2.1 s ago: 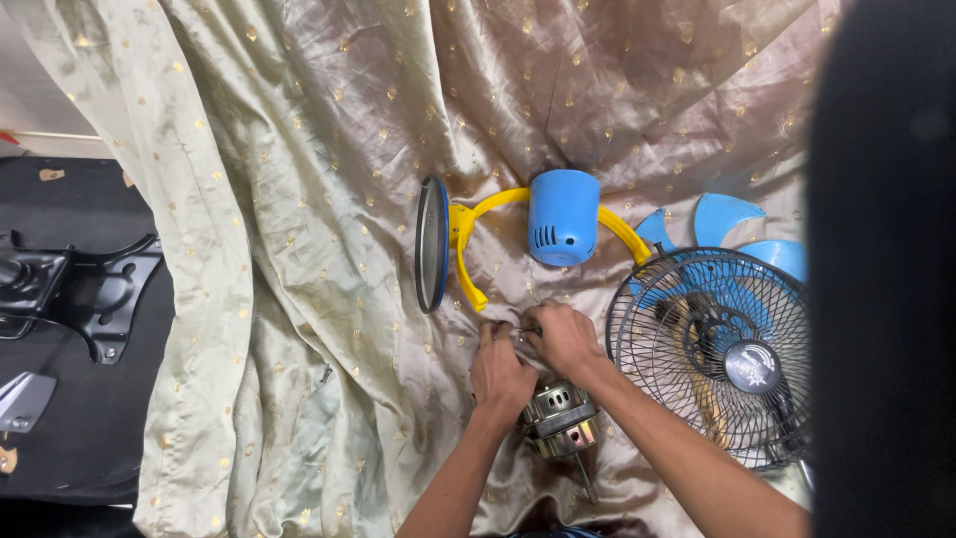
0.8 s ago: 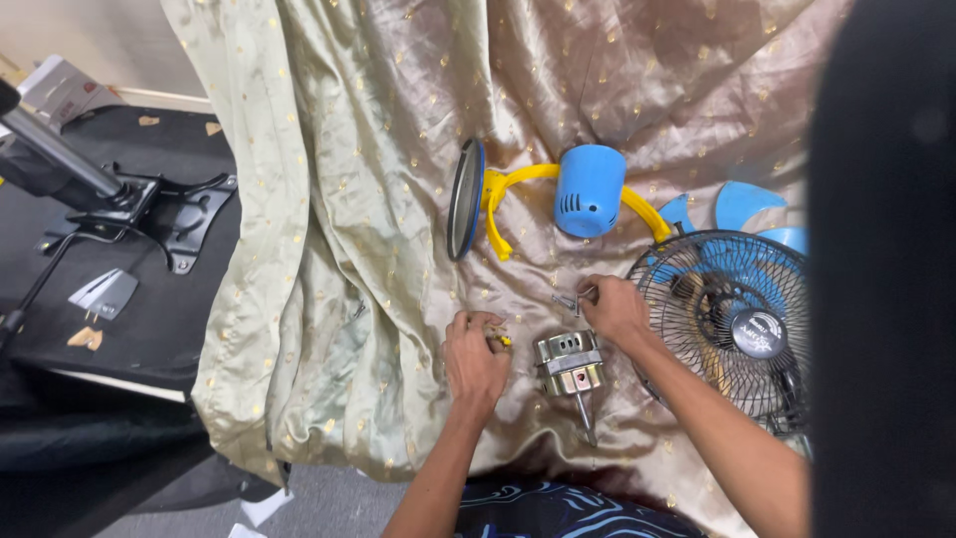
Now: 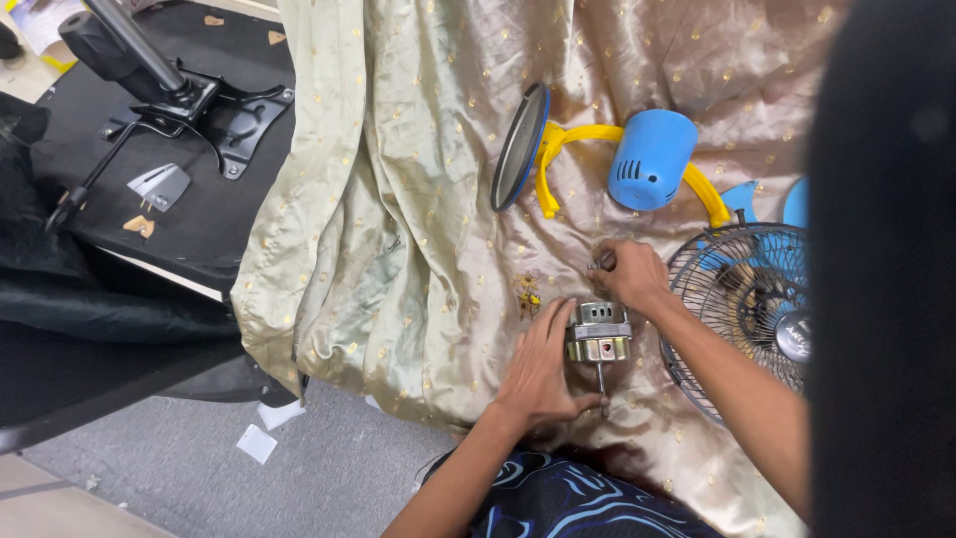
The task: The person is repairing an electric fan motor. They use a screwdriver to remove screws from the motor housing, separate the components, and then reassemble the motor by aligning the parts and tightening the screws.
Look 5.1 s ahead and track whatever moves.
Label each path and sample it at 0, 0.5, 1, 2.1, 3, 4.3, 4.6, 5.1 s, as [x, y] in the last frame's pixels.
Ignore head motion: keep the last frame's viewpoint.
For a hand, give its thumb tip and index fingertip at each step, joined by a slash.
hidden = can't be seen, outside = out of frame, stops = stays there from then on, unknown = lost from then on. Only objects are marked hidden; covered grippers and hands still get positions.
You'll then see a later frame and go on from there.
metal fan motor with shaft: [597, 333] [576, 315] [575, 292] [585, 301] [594, 300] [589, 313] stops
left hand: [599, 400]/[566, 301] [581, 326]/[578, 290] [589, 307]/[573, 267] [596, 327]/[594, 278] [600, 326]/[592, 283] [596, 335]/[598, 292] [600, 336]/[590, 293] [598, 332]/[583, 295]
right hand: [593, 278]/[601, 263] [611, 288]/[619, 267] [612, 307]/[614, 294] [602, 307]/[615, 292] [608, 306]/[617, 300] [627, 306]/[624, 296] [591, 286]/[589, 270] [595, 279]/[604, 273]

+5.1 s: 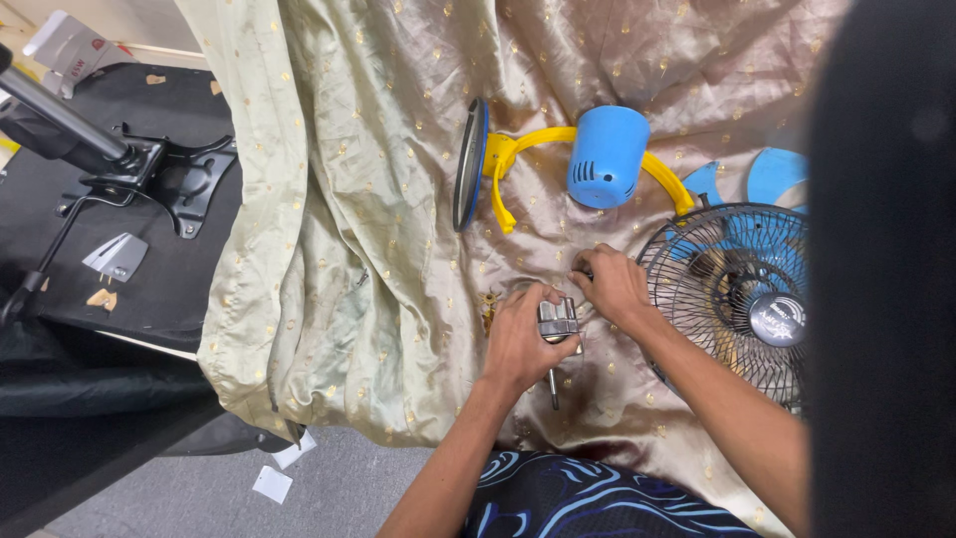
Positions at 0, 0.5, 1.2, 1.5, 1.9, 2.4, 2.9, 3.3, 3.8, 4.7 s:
metal fan motor with shaft: [557, 323] [559, 325] [560, 326] [565, 329] [570, 331] [565, 334] [559, 331] [579, 345] [584, 351] [588, 357]
long silver screw: hidden [574, 306] [567, 308] [569, 314] hidden hidden hidden [604, 308] [591, 328] [593, 332]
left hand: [574, 337]/[553, 301] [578, 339]/[555, 305] [579, 340]/[562, 308] [580, 347]/[567, 308] [580, 345]/[576, 302] [581, 344]/[565, 314] [576, 342]/[563, 305] [593, 362]/[584, 331] [595, 366]/[584, 343] [599, 371]/[590, 343]
right hand: [571, 279]/[580, 271] [581, 309]/[582, 302] [571, 309]/[578, 299] [578, 318]/[582, 306] [598, 316]/[597, 308] [626, 346]/[625, 331] [595, 314]/[595, 302] [609, 312]/[608, 305] [597, 334]/[599, 324] [598, 331]/[594, 324]

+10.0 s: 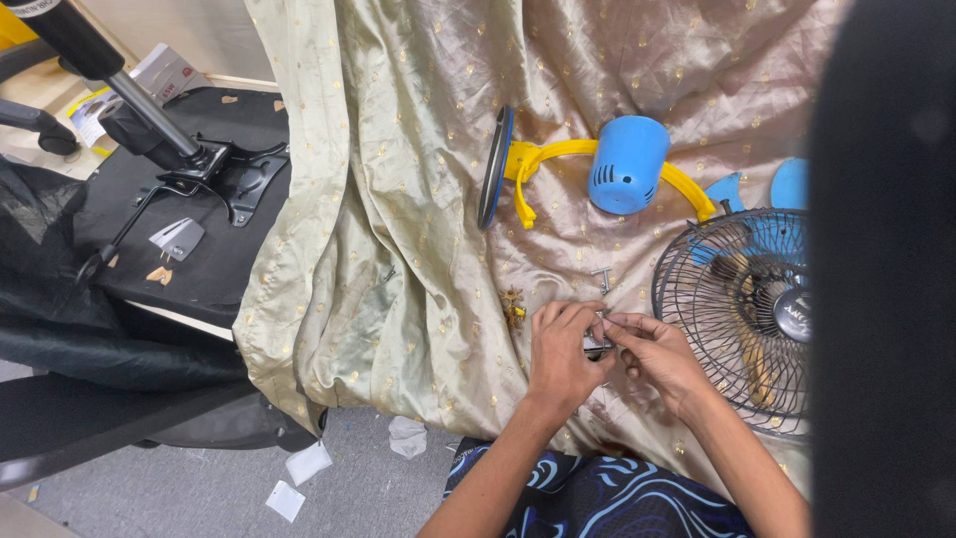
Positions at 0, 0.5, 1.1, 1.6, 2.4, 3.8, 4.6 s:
metal fan motor with shaft: [596, 344] [584, 336] [559, 329] [537, 326] [568, 332] stops
left hand: [609, 354]/[593, 340] [598, 349]/[580, 335] [576, 340]/[548, 320] [555, 334]/[519, 321] [589, 342]/[567, 319] [595, 345]/[570, 324] [595, 348]/[570, 327]
right hand: [609, 328]/[605, 324] [611, 326]/[606, 321] [618, 367]/[617, 340] [608, 347]/[610, 338] [586, 319]/[588, 312] stops

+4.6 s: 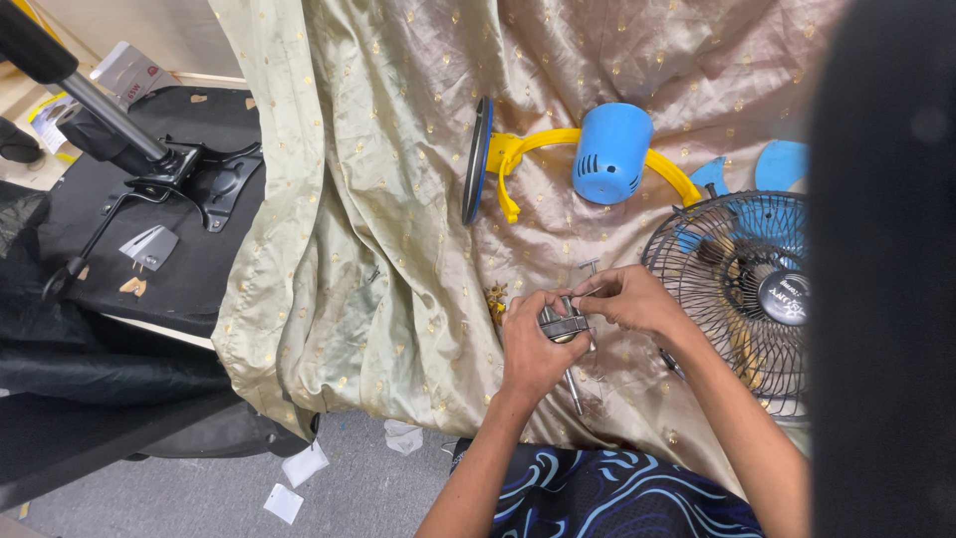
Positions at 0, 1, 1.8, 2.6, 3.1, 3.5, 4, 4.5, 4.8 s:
left hand: [585, 336]/[559, 316] [586, 334]/[573, 303] [586, 333]/[559, 290] [589, 338]/[570, 295] [589, 334]/[572, 295] [591, 337]/[572, 299] [586, 325]/[564, 287] stops
right hand: [579, 306]/[579, 299] [587, 303]/[580, 299] [582, 307]/[578, 287] [582, 307]/[584, 266] [584, 305]/[583, 288] [579, 302]/[589, 316] [576, 317]/[588, 284] [567, 323]/[581, 293] [568, 326]/[576, 308]

